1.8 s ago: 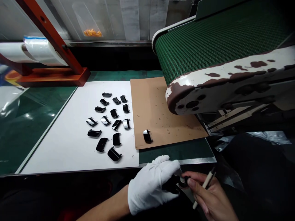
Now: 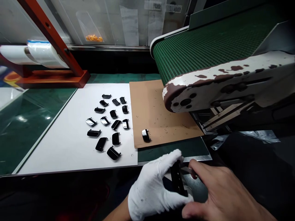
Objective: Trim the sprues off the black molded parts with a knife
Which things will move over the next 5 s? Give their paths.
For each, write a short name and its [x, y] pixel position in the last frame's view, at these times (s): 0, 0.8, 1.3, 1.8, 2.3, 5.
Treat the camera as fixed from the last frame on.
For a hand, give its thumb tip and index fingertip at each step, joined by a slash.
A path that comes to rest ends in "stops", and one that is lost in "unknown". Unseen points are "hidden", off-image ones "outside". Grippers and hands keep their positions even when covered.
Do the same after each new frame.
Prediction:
glossy black molded part: [177, 178] [179, 180] [176, 174] [177, 178] [175, 176] [80, 153]
left hand: [197, 209]/[181, 151] [195, 209]/[181, 153] [194, 201]/[179, 149] [193, 207]/[183, 149] [191, 198]/[177, 149] [83, 157]/[79, 142]
right hand: [183, 212]/[191, 181] [184, 210]/[184, 175] [184, 205]/[187, 181] [182, 213]/[187, 176] [180, 205]/[187, 180] unknown

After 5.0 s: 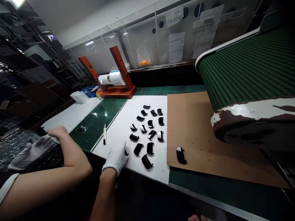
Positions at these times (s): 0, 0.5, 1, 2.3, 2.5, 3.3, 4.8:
white-handled trimming knife: hidden hidden [226, 210] outside [235, 214] [226, 214] [218, 215]
glossy black molded part: [181, 155] [181, 155] [187, 166] [201, 194] [202, 195] [208, 215] [206, 212]
left hand: [126, 155]/[125, 141] [182, 168]/[181, 141] [188, 179]/[186, 145] outside/[206, 166] outside/[204, 165] outside/[211, 177] outside/[209, 184]

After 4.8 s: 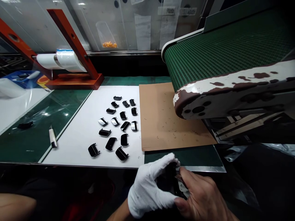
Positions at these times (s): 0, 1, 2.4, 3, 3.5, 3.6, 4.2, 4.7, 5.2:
white-handled trimming knife: [180, 177] [204, 202] [219, 195] [210, 190] [197, 185] hidden hidden hidden [188, 181]
glossy black molded part: [171, 179] [176, 182] [172, 181] [174, 173] [178, 181] [179, 182] [178, 183] [177, 183] [178, 180]
left hand: [186, 208]/[173, 156] [193, 215]/[177, 155] [177, 184]/[180, 160] [164, 172]/[181, 157] [192, 214]/[179, 155] [193, 216]/[181, 156] [194, 216]/[182, 156] [189, 213]/[179, 158] [189, 205]/[176, 155]
right hand: [175, 202]/[176, 181] [181, 213]/[184, 174] [196, 178]/[192, 188] [208, 181]/[197, 180] [202, 207]/[190, 190] outside/[193, 192] [183, 214]/[186, 186] [184, 208]/[180, 181] [179, 205]/[181, 182]

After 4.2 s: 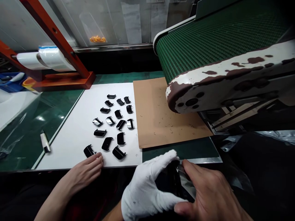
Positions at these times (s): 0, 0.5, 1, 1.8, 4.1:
white-handled trimming knife: hidden hidden [184, 176] [181, 184] hidden
glossy black molded part: [173, 179] [173, 179] [175, 176] [171, 173] hidden
left hand: [190, 211]/[177, 152] [185, 208]/[174, 154] [185, 200]/[172, 150] [183, 195]/[170, 150] unknown
right hand: [179, 211]/[183, 181] [179, 205]/[177, 176] [175, 202]/[178, 177] [173, 194]/[179, 183] unknown

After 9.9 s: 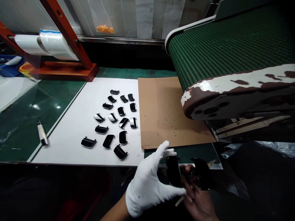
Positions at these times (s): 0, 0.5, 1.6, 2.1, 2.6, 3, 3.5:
white-handled trimming knife: [193, 185] [185, 199] [184, 203] [186, 204] [190, 198] [194, 193] [198, 185]
pair of black parts joined by a sprue: [187, 172] [194, 178] [197, 181] [197, 183] [197, 169] [197, 160] [192, 160]
left hand: [184, 195]/[168, 141] [190, 201]/[173, 142] [191, 204]/[173, 146] [191, 205]/[173, 148] [194, 194]/[175, 144] [189, 178]/[171, 142] [186, 174]/[175, 145]
right hand: [192, 171]/[185, 172] [195, 176]/[189, 179] [193, 189]/[192, 185] [199, 186]/[198, 184] unknown

